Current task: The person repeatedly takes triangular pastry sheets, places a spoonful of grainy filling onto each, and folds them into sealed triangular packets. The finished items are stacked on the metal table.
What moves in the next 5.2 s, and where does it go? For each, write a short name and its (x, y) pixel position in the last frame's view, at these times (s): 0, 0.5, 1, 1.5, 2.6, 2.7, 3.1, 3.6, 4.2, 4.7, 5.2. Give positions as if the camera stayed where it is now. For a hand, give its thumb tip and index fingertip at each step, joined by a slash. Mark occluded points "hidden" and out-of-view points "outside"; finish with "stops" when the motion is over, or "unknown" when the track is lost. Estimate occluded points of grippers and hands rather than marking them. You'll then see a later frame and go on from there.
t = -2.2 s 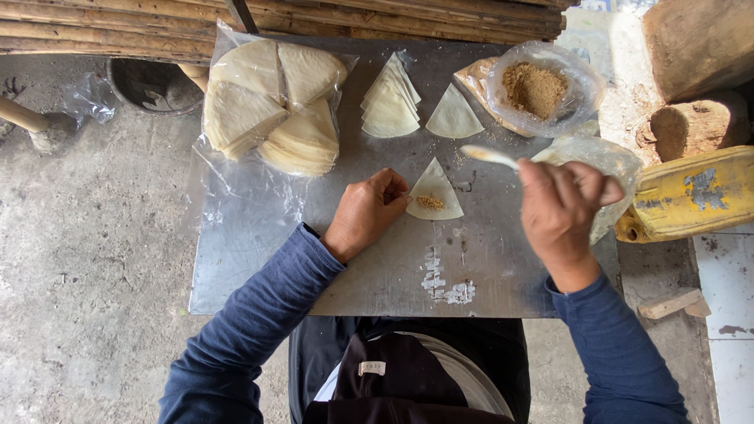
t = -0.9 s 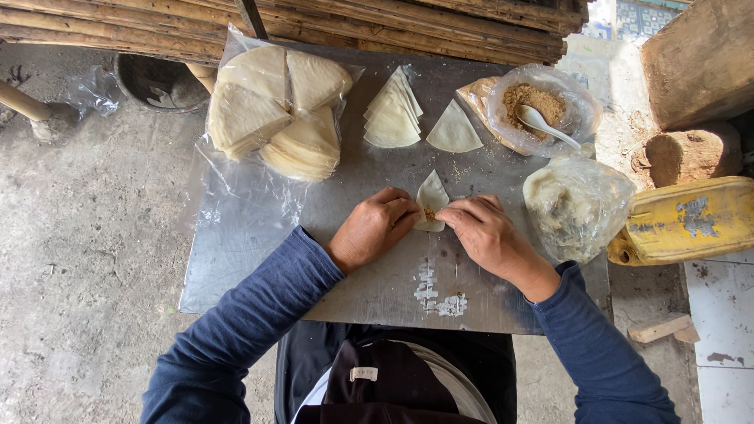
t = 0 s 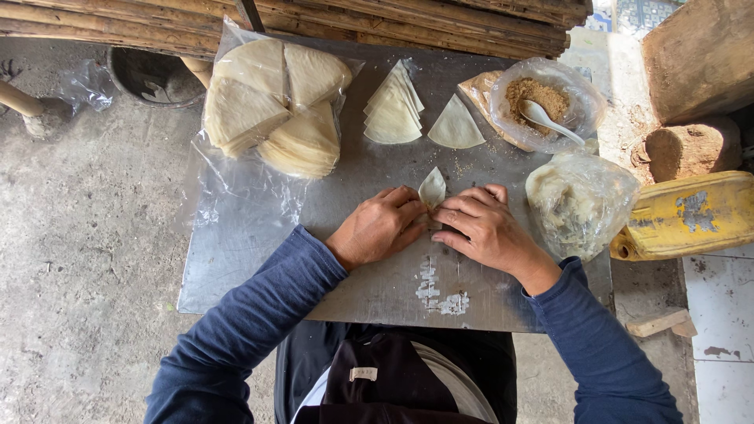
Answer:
triangular pastry sheet: (432, 194) (432, 192) (433, 191) (434, 188) (433, 182) (430, 182) (433, 180) (430, 179) (432, 179) (425, 187) (427, 181)
left hand: (419, 229)/(420, 210) (424, 223)/(420, 209) (426, 202)/(421, 194) (425, 208)/(419, 195) (422, 198)/(419, 187) (423, 190)/(419, 184) (423, 185)/(420, 178) (422, 179)/(418, 172) (420, 185)/(423, 175) (409, 193)/(418, 172) (419, 187)/(419, 172)
right hand: (437, 236)/(436, 219) (437, 225)/(436, 212) (440, 203)/(437, 196) (434, 211)/(437, 205) (430, 199)/(435, 194) (431, 198)/(436, 188) (435, 193)/(436, 185) (437, 186)/(439, 177) (438, 189)/(440, 183) (424, 210)/(431, 178) (429, 191)/(431, 176)

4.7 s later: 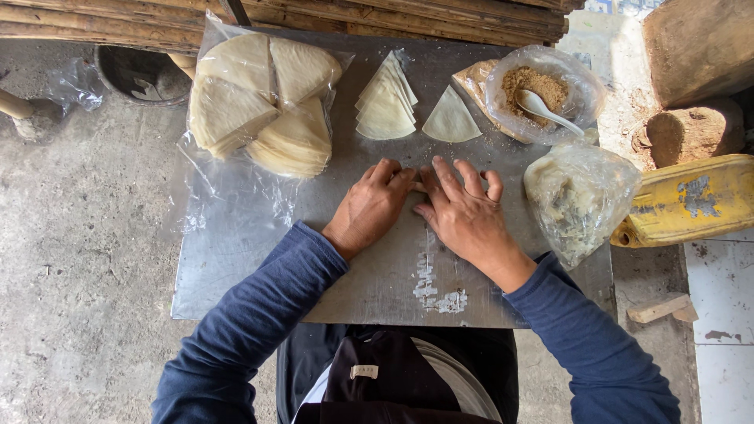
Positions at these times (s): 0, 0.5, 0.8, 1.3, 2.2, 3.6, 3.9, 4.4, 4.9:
white plastic spoon: (543, 111) (543, 111) (543, 111) (543, 111) (543, 111) (539, 106) (557, 104) (556, 113) (444, 187)
triangular pastry sheet: (418, 185) (420, 178) (429, 247) hidden hidden hidden hidden hidden hidden
triangular pastry sheet: hidden hidden hidden (379, 108) (391, 144) (418, 192) stops
left hand: (402, 192)/(410, 169) (412, 184)/(412, 169) (386, 164)/(383, 148) (363, 132)/(353, 108) (371, 141)/(371, 134) (398, 199)/(393, 177) stops
right hand: (418, 209)/(424, 175) (423, 188)/(424, 172) (442, 256)/(443, 248) (412, 302)/(409, 290) (421, 246)/(429, 216) (551, 126)/(558, 118) (576, 123)/(573, 119) (577, 123)/(573, 128) (469, 193)/(468, 190)

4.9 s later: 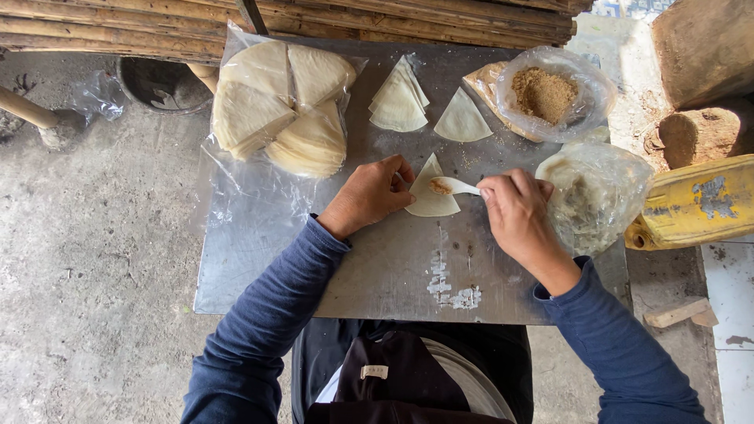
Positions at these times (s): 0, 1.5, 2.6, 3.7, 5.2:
white plastic spoon: (458, 186) (577, 103) (443, 190) (557, 112) (557, 112)
left hand: (410, 200)/(406, 181) (407, 197)/(406, 182) (403, 197)/(403, 181) (411, 197)/(409, 184) (422, 214)/(418, 202)
right hand: (483, 192)/(482, 189) (606, 117)/(601, 124) (470, 191)/(465, 188) (470, 207)/(466, 191) (433, 214)/(430, 200)

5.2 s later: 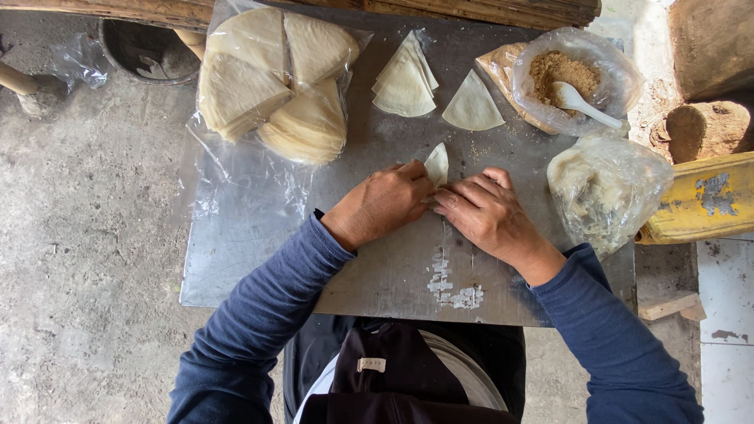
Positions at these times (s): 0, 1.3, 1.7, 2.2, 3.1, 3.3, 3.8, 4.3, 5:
left hand: (426, 209)/(423, 196) (429, 186)/(421, 175) (429, 196)/(422, 187) (428, 187)/(420, 176) (429, 179)/(422, 172) (430, 172)/(426, 166) (428, 169)/(424, 159) (427, 171)/(425, 163) (416, 157)/(417, 137)
right hand: (439, 210)/(436, 195) (442, 196)/(437, 188) (437, 199)/(439, 192) (436, 195)/(441, 190) (440, 188)/(445, 179) (442, 180)/(445, 174) (450, 176)/(449, 170) (447, 172)/(447, 165) (426, 190)/(445, 141)

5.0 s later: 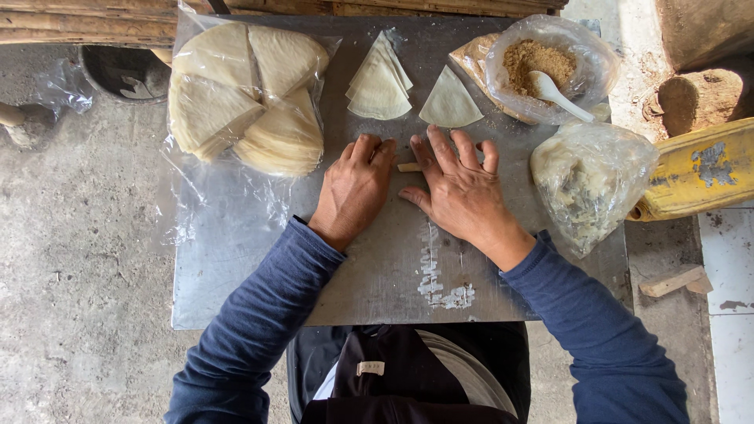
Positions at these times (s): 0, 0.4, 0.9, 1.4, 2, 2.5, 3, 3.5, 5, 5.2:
white plastic spoon: (556, 95) (556, 95) (556, 95) (556, 95) (556, 95) (556, 95) (556, 95) (550, 92) (454, 175) (438, 189)
triangular pastry sheet: (412, 167) (415, 185) (418, 170) (430, 357) hidden hidden hidden hidden hidden hidden
triangular pastry sheet: (449, 102) (449, 102) (449, 102) (449, 102) (449, 102) (440, 101) (426, 165) (419, 187) (417, 196) (417, 196)
left hand: (391, 161)/(389, 141) (391, 159)/(388, 141) (381, 153)/(379, 138) (359, 126)/(347, 112) (369, 125)/(359, 109) (379, 135)/(371, 129) (409, 151)/(403, 158) (406, 207)/(383, 195) (395, 213)/(385, 197) (391, 215)/(383, 199)
right hand: (404, 193)/(419, 142) (413, 225)/(428, 176) (424, 178)/(425, 166) (441, 362)/(436, 354) (440, 397)/(433, 379) (454, 134)/(451, 131) (442, 199)/(444, 193) (572, 116)/(589, 99) (487, 177)/(486, 183) (466, 193)/(467, 194)

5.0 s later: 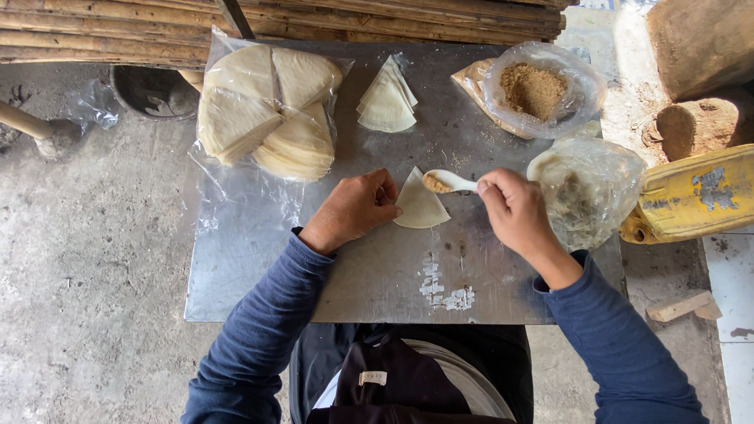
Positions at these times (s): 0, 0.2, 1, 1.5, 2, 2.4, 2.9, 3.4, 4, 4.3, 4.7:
white plastic spoon: (454, 183) (437, 193) (431, 196) (437, 193) (562, 93) (539, 113) stops
right hand: (482, 181)/(482, 188) (463, 195)/(464, 196) (460, 203)/(457, 194) (465, 194)/(465, 194) (595, 120)/(589, 122) (472, 202)/(469, 186) (452, 215)/(446, 205) (448, 216)/(444, 209) (447, 220)/(441, 211) (442, 214)/(434, 207) (427, 220)/(428, 207)

